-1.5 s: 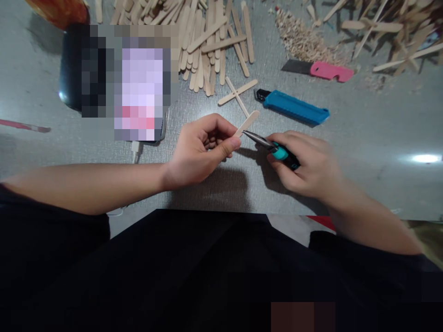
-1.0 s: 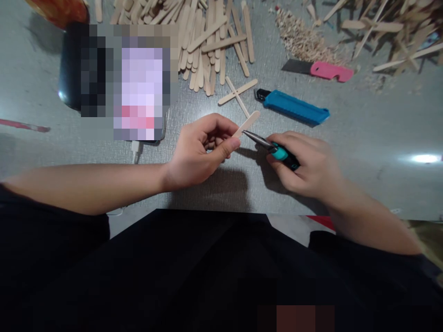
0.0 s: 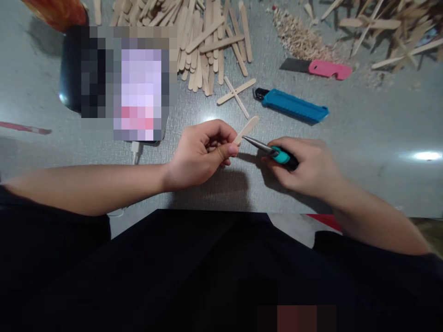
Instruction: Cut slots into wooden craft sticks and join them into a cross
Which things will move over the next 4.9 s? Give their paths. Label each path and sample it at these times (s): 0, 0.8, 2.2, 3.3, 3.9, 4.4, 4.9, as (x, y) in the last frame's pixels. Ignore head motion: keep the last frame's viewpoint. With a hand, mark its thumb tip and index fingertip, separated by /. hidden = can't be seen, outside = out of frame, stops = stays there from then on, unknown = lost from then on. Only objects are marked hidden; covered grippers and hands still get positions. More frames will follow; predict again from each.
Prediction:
wooden craft stick: (240, 136) (244, 136) (236, 126) (238, 133) (240, 135) stops
needle-nose pliers with teal and black handles: (274, 152) (277, 145) (274, 141) (274, 146) (275, 148) stops
left hand: (253, 148)/(233, 149) (260, 161)/(235, 150) (250, 145)/(232, 139) (246, 148)/(236, 146) (247, 149)/(235, 148) (247, 149)/(231, 152) (258, 158)/(233, 153)
right hand: (265, 161)/(265, 157) (275, 151)/(269, 144) (274, 150)/(267, 139) (272, 155)/(265, 146) (270, 157)/(266, 152) stops

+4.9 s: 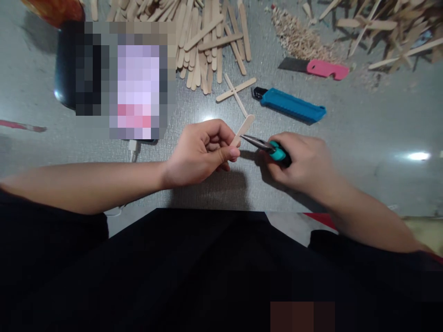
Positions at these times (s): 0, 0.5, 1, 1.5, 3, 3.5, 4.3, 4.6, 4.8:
wooden craft stick: (238, 136) (239, 140) (238, 135) (237, 132) (235, 135) (233, 136) (228, 114) (230, 117) (230, 117)
needle-nose pliers with teal and black handles: (272, 149) (273, 152) (272, 144) (271, 146) (267, 164) (266, 165) (276, 146) (274, 139) (274, 137)
left hand: (256, 157)/(231, 152) (256, 166)/(230, 152) (261, 156)/(230, 148) (251, 153)/(230, 147) (261, 156)/(226, 147) (257, 155)/(224, 146) (254, 127)/(234, 125) (253, 131)/(238, 129) (253, 131)/(238, 128)
right hand: (266, 157)/(266, 151) (267, 159)/(261, 152) (271, 153)/(268, 145) (266, 159)/(265, 152) (252, 180)/(254, 172) (262, 188)/(264, 187) (269, 158)/(261, 145) (272, 152)/(266, 130) (273, 149)/(269, 129)

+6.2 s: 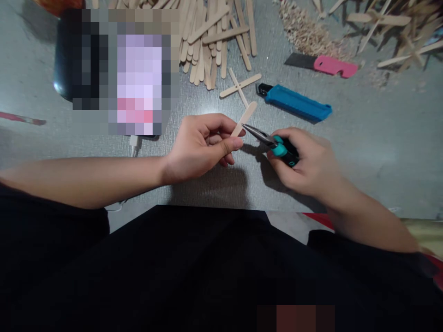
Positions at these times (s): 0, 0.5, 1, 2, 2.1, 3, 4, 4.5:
needle-nose pliers with teal and black handles: (274, 145) (276, 153) (274, 150) (274, 147) (274, 149) (275, 145) (275, 143) (276, 154)
left hand: (252, 144)/(239, 141) (242, 141)/(239, 145) (245, 131)/(238, 134) (245, 141)/(239, 150) (243, 143)/(239, 152) (241, 131)/(240, 135) (249, 137)/(241, 144) (241, 139)/(239, 150)
right hand: (270, 155)/(267, 146) (264, 167)/(266, 164) (268, 163)/(266, 153) (269, 158)/(268, 150) (269, 160)/(268, 153) (269, 154)/(268, 146) (270, 155)/(268, 145) (265, 163)/(269, 166)

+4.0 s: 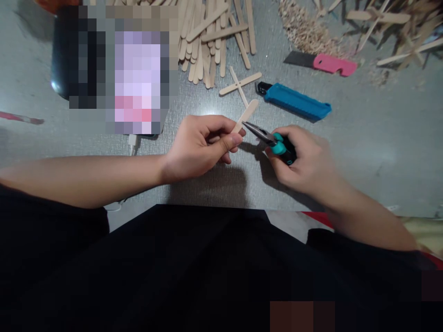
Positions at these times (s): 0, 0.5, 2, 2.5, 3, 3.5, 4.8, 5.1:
wooden craft stick: (240, 123) (241, 131) (238, 112) (238, 112) (236, 113) (240, 124) stops
needle-nose pliers with teal and black handles: (274, 142) (275, 153) (276, 138) (275, 139) (278, 138) (274, 145) stops
left hand: (248, 135)/(240, 142) (240, 138)/(238, 149) (248, 116)/(240, 129) (248, 117)/(242, 125) (248, 119)/(242, 126) (246, 134)/(244, 135) (246, 133)/(246, 131) (249, 135)/(243, 139)
right hand: (270, 154)/(267, 144) (264, 161)/(269, 165) (273, 150)/(266, 139) (272, 151)/(265, 137) (273, 148)/(268, 138) (267, 155)/(267, 146) (266, 157)/(264, 148) (266, 158)/(263, 149)

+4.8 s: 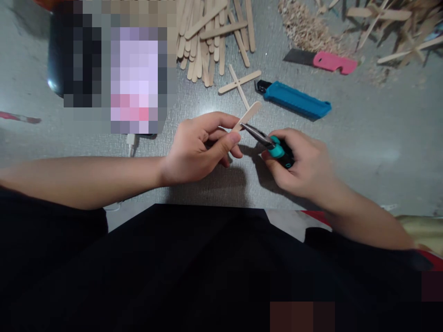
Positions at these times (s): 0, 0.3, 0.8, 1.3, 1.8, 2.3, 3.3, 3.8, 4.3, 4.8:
wooden craft stick: (240, 124) (240, 125) (241, 126) (240, 127) (240, 133) (239, 129) (235, 137) (231, 113) stops
needle-nose pliers with teal and black handles: (272, 145) (272, 145) (274, 146) (273, 148) (275, 149) (272, 144) (270, 161) (274, 149) (281, 131) (279, 129)
left hand: (245, 132)/(245, 130) (248, 133)/(243, 138) (246, 136)/(245, 137) (246, 137)/(242, 141) (254, 141)/(238, 146) (252, 137)/(236, 145) (253, 144)/(229, 150) (251, 117)/(232, 129) (253, 116)/(243, 126) (246, 114)/(242, 123)
right hand: (265, 156)/(263, 147) (265, 157)/(262, 148) (265, 157)/(264, 148) (266, 160)/(265, 152) (264, 159)/(264, 157) (268, 155)/(266, 147) (256, 171)/(258, 171) (264, 160)/(265, 154) (276, 141)/(271, 123) (280, 142)/(273, 122)

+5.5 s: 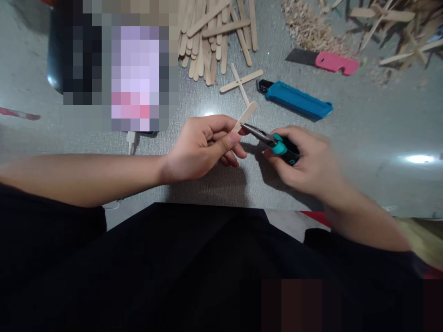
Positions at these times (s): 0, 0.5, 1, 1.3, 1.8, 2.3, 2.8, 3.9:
needle-nose pliers with teal and black handles: (275, 143) (274, 141) (274, 141) (274, 141) (273, 141) (274, 140) (273, 140) (288, 125)
left hand: (248, 132)/(245, 137) (242, 125)/(245, 136) (243, 126)/(245, 136) (241, 126)/(244, 135) (244, 124)/(242, 136) (243, 126)/(243, 135) (245, 127)/(243, 135) (252, 123)/(241, 138)
right hand: (267, 153)/(266, 145) (267, 152)/(265, 143) (268, 150)/(265, 142) (269, 152)/(264, 142) (265, 151)/(265, 142) (266, 152)/(265, 142) (267, 150)/(264, 141) (283, 135)/(282, 121)

